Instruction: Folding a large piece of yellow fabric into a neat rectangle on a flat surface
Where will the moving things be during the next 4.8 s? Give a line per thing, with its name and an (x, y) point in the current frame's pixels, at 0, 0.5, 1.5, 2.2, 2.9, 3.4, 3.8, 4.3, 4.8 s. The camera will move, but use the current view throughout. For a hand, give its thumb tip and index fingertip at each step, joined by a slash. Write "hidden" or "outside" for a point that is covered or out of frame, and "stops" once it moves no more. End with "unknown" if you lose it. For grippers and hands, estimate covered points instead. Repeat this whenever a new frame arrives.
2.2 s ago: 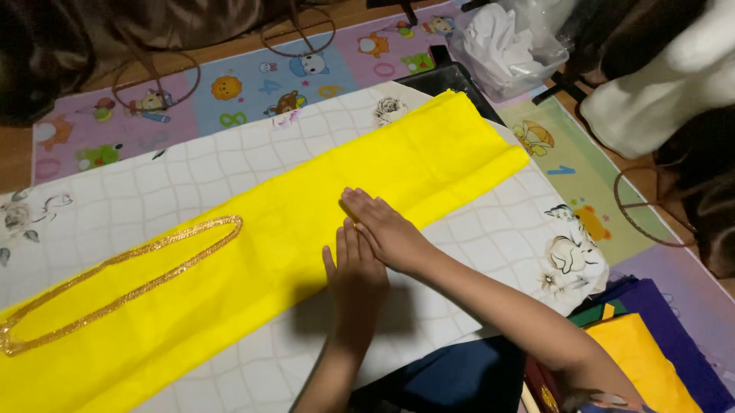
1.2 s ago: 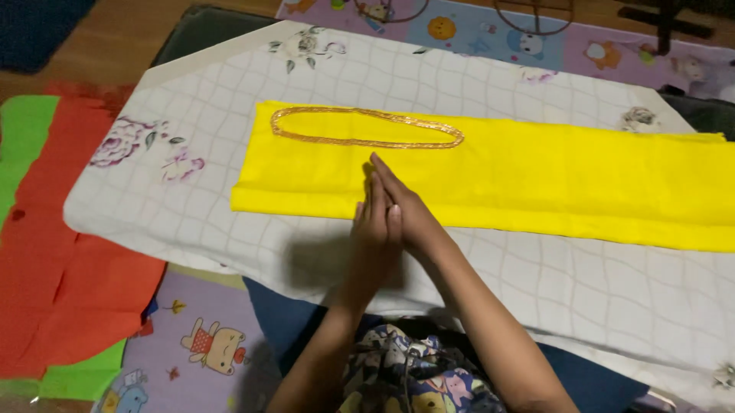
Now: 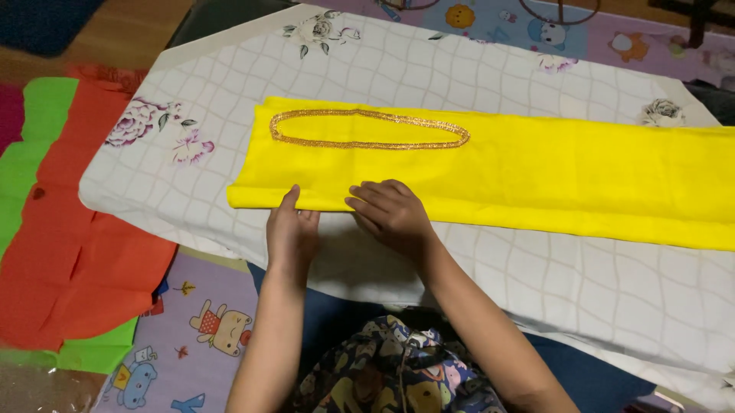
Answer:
yellow fabric with gold trim: (488, 172) (499, 171) (557, 181) (573, 172) (566, 181) (570, 184) (569, 190) (575, 190) (589, 181)
left hand: (292, 181)/(292, 184) (291, 169)/(283, 169) (468, 222)/(506, 194) (402, 212)/(425, 189) (417, 226)/(432, 209) (407, 226)/(422, 214) (435, 237)/(428, 210) (435, 237)/(434, 222) (493, 207)/(504, 178)
right hand: (355, 207)/(347, 201) (350, 222)/(344, 193) (527, 176)/(512, 172) (557, 191)/(564, 162) (581, 196)/(594, 166) (589, 208)/(597, 178) (605, 207)/(614, 173) (628, 213)/(640, 180) (500, 199)/(505, 165)

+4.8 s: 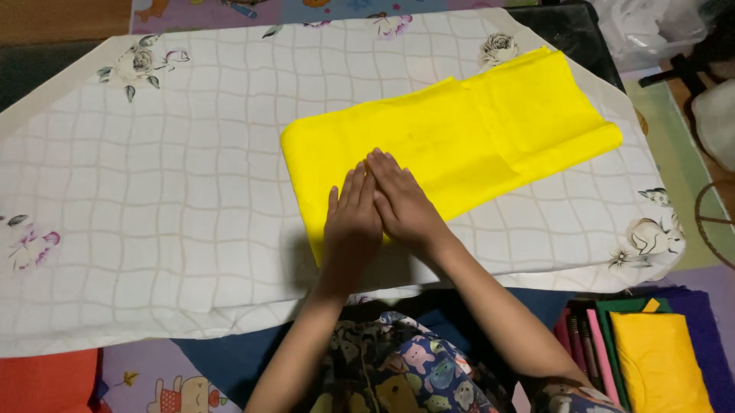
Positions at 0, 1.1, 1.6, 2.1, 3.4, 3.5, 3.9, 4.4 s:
yellow fabric with gold trim: (446, 149) (442, 155) (447, 157) (427, 158) (408, 164) (412, 169) (422, 169) (421, 172)
left hand: (376, 203)/(374, 172) (381, 260)/(377, 219) (368, 255)/(358, 222) (290, 243)/(315, 217) (323, 251)/(302, 212) (319, 245)/(305, 225) (296, 236)/(283, 203) (303, 235)/(282, 203)
right hand: (378, 193)/(371, 159) (472, 154)/(500, 133) (470, 148)/(472, 153) (407, 160)/(394, 144) (330, 174)/(347, 118) (302, 195)/(301, 149) (323, 218)/(333, 180) (312, 176)/(320, 146)

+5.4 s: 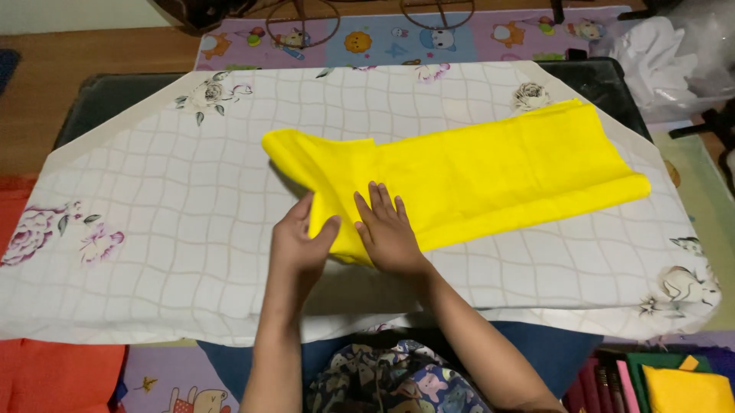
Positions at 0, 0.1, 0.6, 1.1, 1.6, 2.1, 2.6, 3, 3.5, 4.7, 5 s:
yellow fabric with gold trim: (459, 186) (472, 180) (479, 172) (487, 169) (496, 167) (504, 166) (506, 163) (505, 165) (498, 168) (492, 192) (493, 198)
left hand: (340, 217)/(320, 191) (381, 205)/(357, 171) (444, 259)/(452, 210) (406, 248)/(411, 234) (446, 243)/(454, 237) (449, 244)/(450, 228) (451, 234)/(440, 197) (447, 234)/(436, 198) (424, 198)/(410, 204) (451, 144)/(428, 124) (448, 153)/(441, 155)
right hand: (359, 221)/(357, 196) (376, 212)/(366, 194) (449, 178)/(447, 159) (465, 171)/(462, 153) (497, 165)/(503, 154) (517, 158)/(527, 144) (486, 184)/(493, 164) (477, 146)/(480, 126) (483, 162)/(489, 146) (505, 230)/(504, 223) (518, 231)/(519, 223)

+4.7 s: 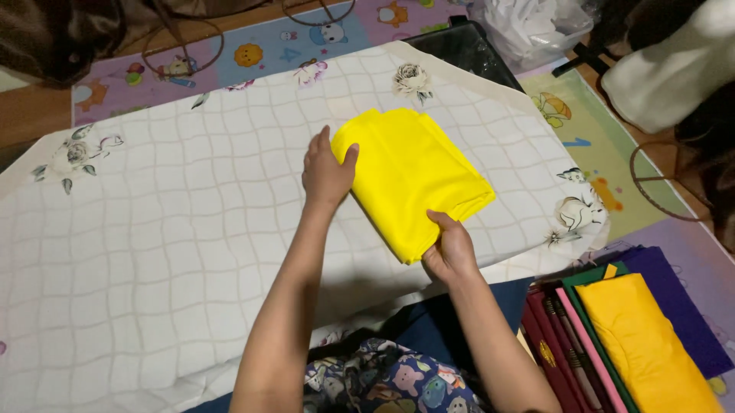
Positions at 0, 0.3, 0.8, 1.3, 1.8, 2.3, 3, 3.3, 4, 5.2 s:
yellow fabric with gold trim: (411, 180) (413, 186) (403, 199) (408, 202) (409, 196) (408, 197) (403, 200) (401, 207) (398, 194) (387, 200)
left hand: (356, 144)/(329, 129) (354, 155)/(350, 157) (341, 183)/(330, 189) (359, 178)/(342, 174) (345, 172)/(343, 178) (347, 170)/(341, 174) (392, 196)/(400, 167) (380, 196)/(378, 171) (463, 265)/(428, 259) (423, 248)/(421, 227)
right hand: (433, 214)/(433, 206) (446, 211)/(447, 202) (462, 189)/(469, 189) (460, 201)/(479, 195) (456, 244)/(471, 254) (454, 250)/(460, 253) (399, 191)/(420, 170) (425, 222)/(449, 200) (461, 280)/(457, 271) (458, 240)/(460, 239)

